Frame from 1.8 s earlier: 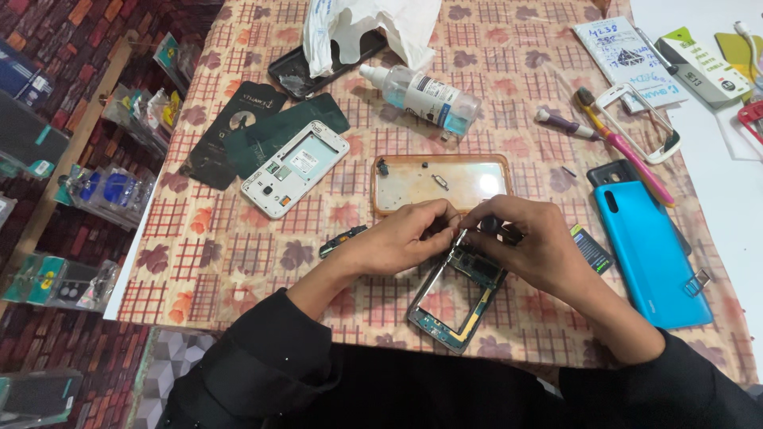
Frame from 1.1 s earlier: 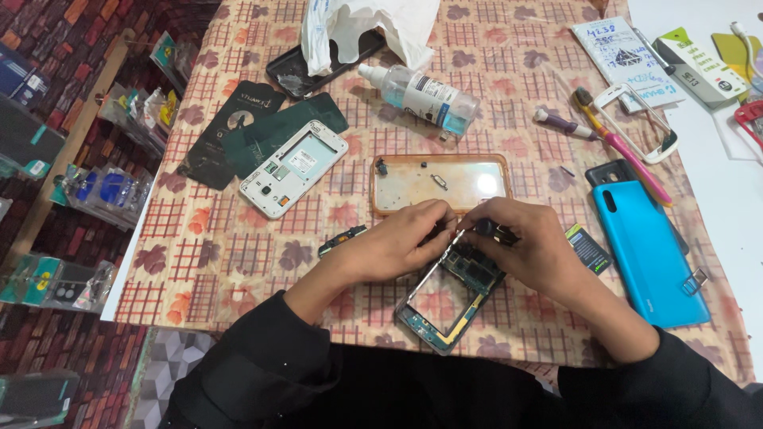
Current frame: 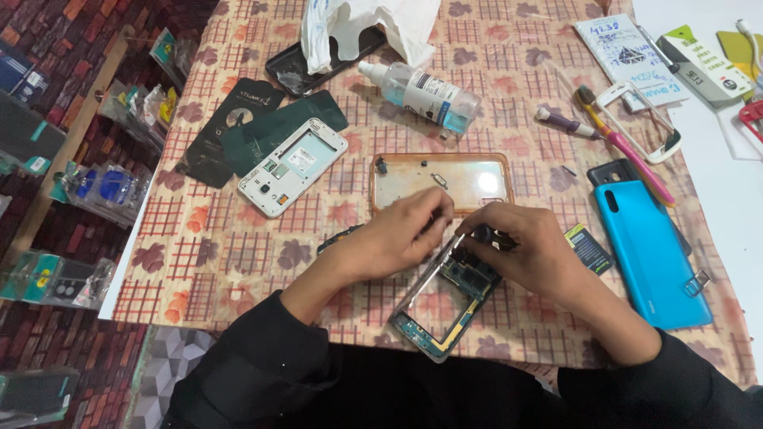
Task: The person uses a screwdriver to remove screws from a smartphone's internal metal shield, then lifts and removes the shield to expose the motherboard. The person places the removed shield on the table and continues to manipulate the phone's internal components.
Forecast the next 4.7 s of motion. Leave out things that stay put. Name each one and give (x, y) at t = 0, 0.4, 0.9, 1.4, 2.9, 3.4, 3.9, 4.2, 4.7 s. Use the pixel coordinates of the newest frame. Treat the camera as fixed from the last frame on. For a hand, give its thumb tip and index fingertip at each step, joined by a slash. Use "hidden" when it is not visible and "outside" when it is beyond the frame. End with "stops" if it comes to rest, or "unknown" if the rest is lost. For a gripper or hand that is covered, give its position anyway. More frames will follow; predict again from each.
opened black smartphone chassis: (448, 297) (450, 298) (453, 295) (453, 277) (447, 276) stops
silver metal shield plate: (434, 274) (437, 288) (488, 203) (476, 199) (510, 212) (542, 215) (536, 220) (522, 219) (522, 219)
black and yellow precision screwdriver: (491, 237) (512, 243) (603, 208) (588, 210) (588, 169) (582, 168) (548, 181) (544, 205) (542, 210)
small black phone component strip: (339, 238) hidden hidden hidden (359, 231) (442, 177) (441, 176) (461, 190) (472, 219)
left hand: (445, 223)/(441, 214) (411, 190)/(409, 177) (438, 264)/(430, 242) (439, 254)/(439, 235) (364, 238)/(357, 221) (436, 187)/(444, 170) (441, 187)/(443, 163) (453, 205)/(461, 165) (439, 209)/(447, 200)
right hand: (469, 250)/(466, 231) (479, 256)/(475, 244) (537, 200)/(546, 195) (529, 205)/(541, 197) (542, 178)/(549, 172) (561, 172)/(570, 165) (523, 181)/(526, 168) (501, 205)/(493, 170) (508, 211)/(494, 197)

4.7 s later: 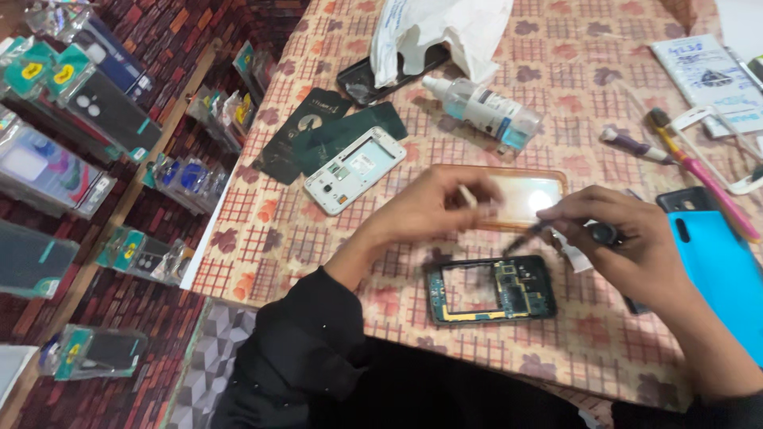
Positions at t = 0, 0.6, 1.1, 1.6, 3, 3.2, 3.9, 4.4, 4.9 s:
opened black smartphone chassis: (491, 290) (477, 299) (472, 303) (473, 299) (481, 300) (473, 296) stops
silver metal shield plate: (575, 253) (575, 253) (575, 253) (575, 253) (483, 266) (466, 282) (471, 288) stops
black and yellow precision screwdriver: (602, 235) (476, 266) (478, 287) (468, 293) (565, 277) (527, 303) (509, 291) stops
small black phone component strip: (525, 237) (442, 275) (439, 292) (436, 294) (427, 285) stops
left hand: (491, 224)/(500, 216) (439, 262)/(457, 245) (427, 268)/(451, 249) (418, 273)/(451, 251) (427, 272)/(445, 241) (425, 269)/(443, 241) (427, 271)/(442, 241) (428, 269)/(437, 243) (427, 268)/(428, 255)
right hand: (564, 232)/(549, 217) (459, 279)/(443, 263) (455, 321)/(432, 272) (453, 324)/(426, 271) (530, 285)/(525, 271) (505, 317)/(503, 291) (487, 336)/(472, 267) (487, 340)/(473, 257) (486, 340)/(458, 264)

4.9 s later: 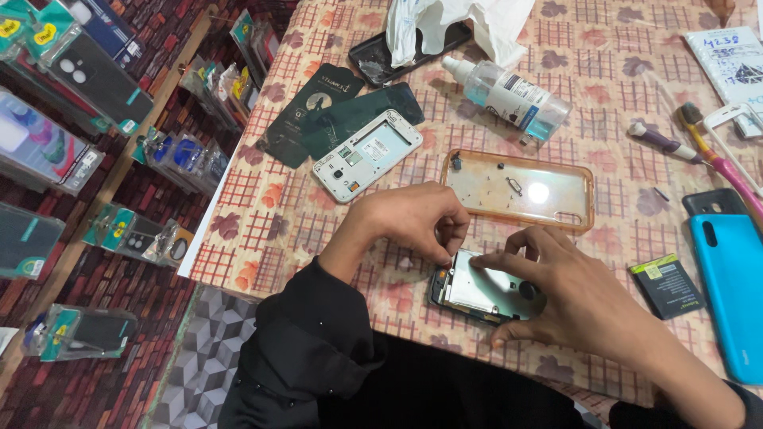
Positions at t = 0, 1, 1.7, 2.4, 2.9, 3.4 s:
opened black smartphone chassis: (489, 292) (488, 289) (487, 291) (505, 304) (509, 305) (512, 306)
silver metal shield plate: (491, 287) (486, 286) (480, 286) (509, 304) stops
black and yellow precision screwdriver: (529, 290) (516, 290) (511, 288) (606, 204) (609, 196) (597, 199)
left hand: (443, 263)/(445, 250) (443, 264)/(450, 242) (451, 268)/(454, 242) (464, 289)/(467, 252) (465, 289)/(482, 247) (465, 291)/(496, 240)
right hand: (503, 341)/(476, 260) (476, 326)/(475, 250) (477, 319)/(473, 256) (582, 195)/(557, 184) (563, 218)/(575, 209) (557, 207)/(561, 192)

